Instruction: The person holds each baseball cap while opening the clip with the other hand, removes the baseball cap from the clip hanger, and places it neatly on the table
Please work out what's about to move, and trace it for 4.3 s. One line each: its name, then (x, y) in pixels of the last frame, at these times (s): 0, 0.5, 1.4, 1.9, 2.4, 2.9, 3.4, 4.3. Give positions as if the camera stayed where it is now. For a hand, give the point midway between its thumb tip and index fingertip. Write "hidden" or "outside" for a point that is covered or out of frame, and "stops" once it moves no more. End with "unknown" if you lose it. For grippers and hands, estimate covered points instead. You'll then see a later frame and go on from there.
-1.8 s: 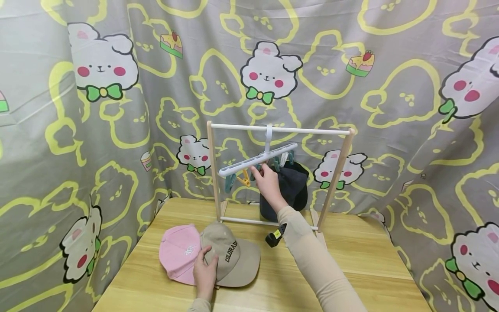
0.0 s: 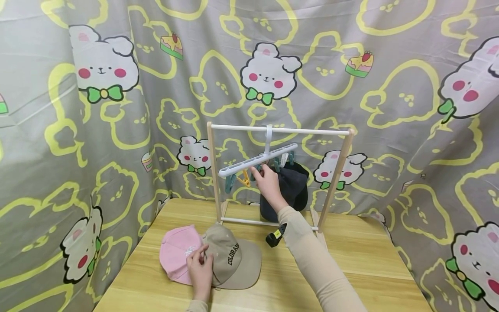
left hand: (209, 253) (208, 248) (208, 244) (207, 242) (208, 242) (210, 238) (213, 233) (219, 227)
right hand: (255, 173) (255, 172) (253, 171) (253, 171) (251, 174) (251, 175) (256, 177) (269, 181)

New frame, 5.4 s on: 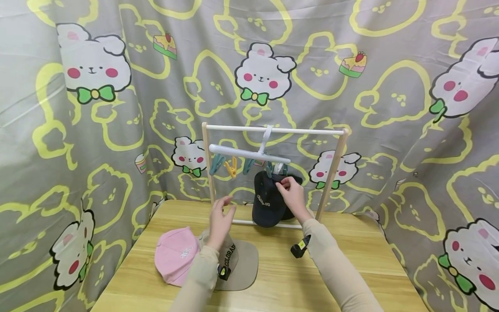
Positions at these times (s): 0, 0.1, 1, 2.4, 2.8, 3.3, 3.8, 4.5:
left hand: (234, 202) (236, 199) (254, 179) (270, 164) stops

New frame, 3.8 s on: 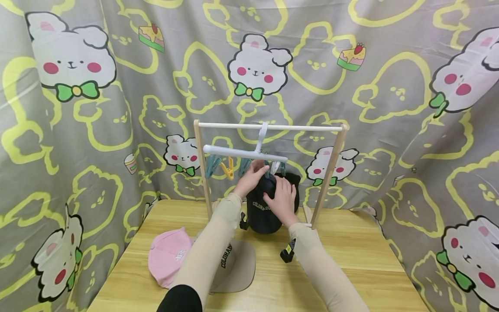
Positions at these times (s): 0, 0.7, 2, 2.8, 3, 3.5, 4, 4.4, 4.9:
navy baseball cap: (264, 205) (268, 208) (272, 211) (273, 212) (273, 213) (275, 214) (277, 215) (280, 215) (284, 216)
right hand: (269, 184) (272, 187) (274, 188) (275, 190) (276, 190) (277, 191) (279, 193) (283, 193) (287, 194)

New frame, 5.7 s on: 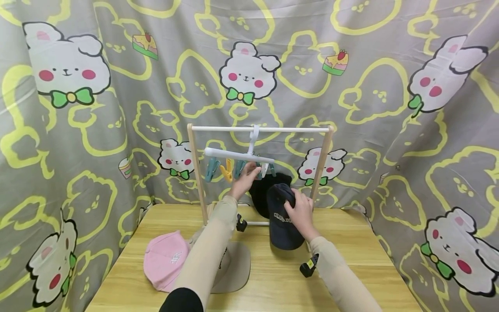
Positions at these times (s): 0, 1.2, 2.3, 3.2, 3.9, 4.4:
navy baseball cap: (285, 218) (292, 219) (297, 226) (292, 240) (283, 248) (276, 251)
left hand: (258, 165) (259, 168) (255, 176) (249, 184) (246, 187) (244, 190)
right hand: (290, 196) (298, 197) (302, 205) (290, 217) (280, 225) (274, 225)

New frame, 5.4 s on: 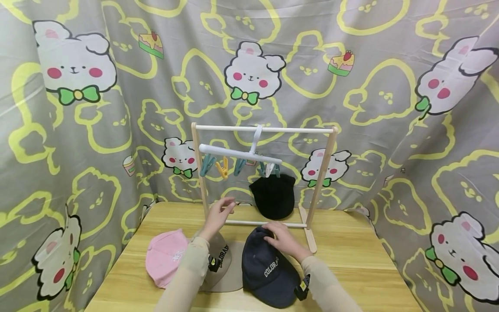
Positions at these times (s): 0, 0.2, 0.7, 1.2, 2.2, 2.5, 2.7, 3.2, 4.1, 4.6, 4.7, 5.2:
left hand: (234, 202) (231, 204) (227, 207) (223, 209) (224, 211) (227, 210) (229, 209) (237, 203) (250, 193) (259, 188) (261, 186) (266, 179)
right hand: (264, 234) (260, 235) (258, 234) (255, 233) (258, 234) (264, 234) (267, 232) (275, 226) (285, 211) (287, 204) (287, 204) (284, 201)

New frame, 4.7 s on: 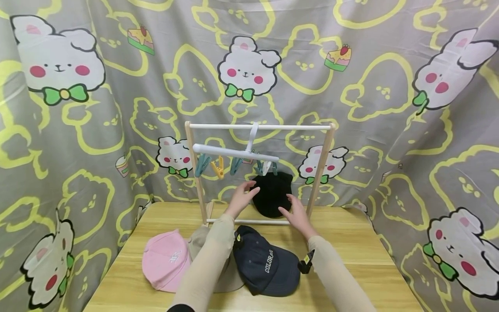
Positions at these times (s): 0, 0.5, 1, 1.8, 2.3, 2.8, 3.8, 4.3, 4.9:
left hand: (258, 185) (263, 178) (270, 178) (274, 169) stops
right hand: (284, 202) (282, 199) (281, 199) (282, 200) (283, 201) (285, 202) (285, 191) stops

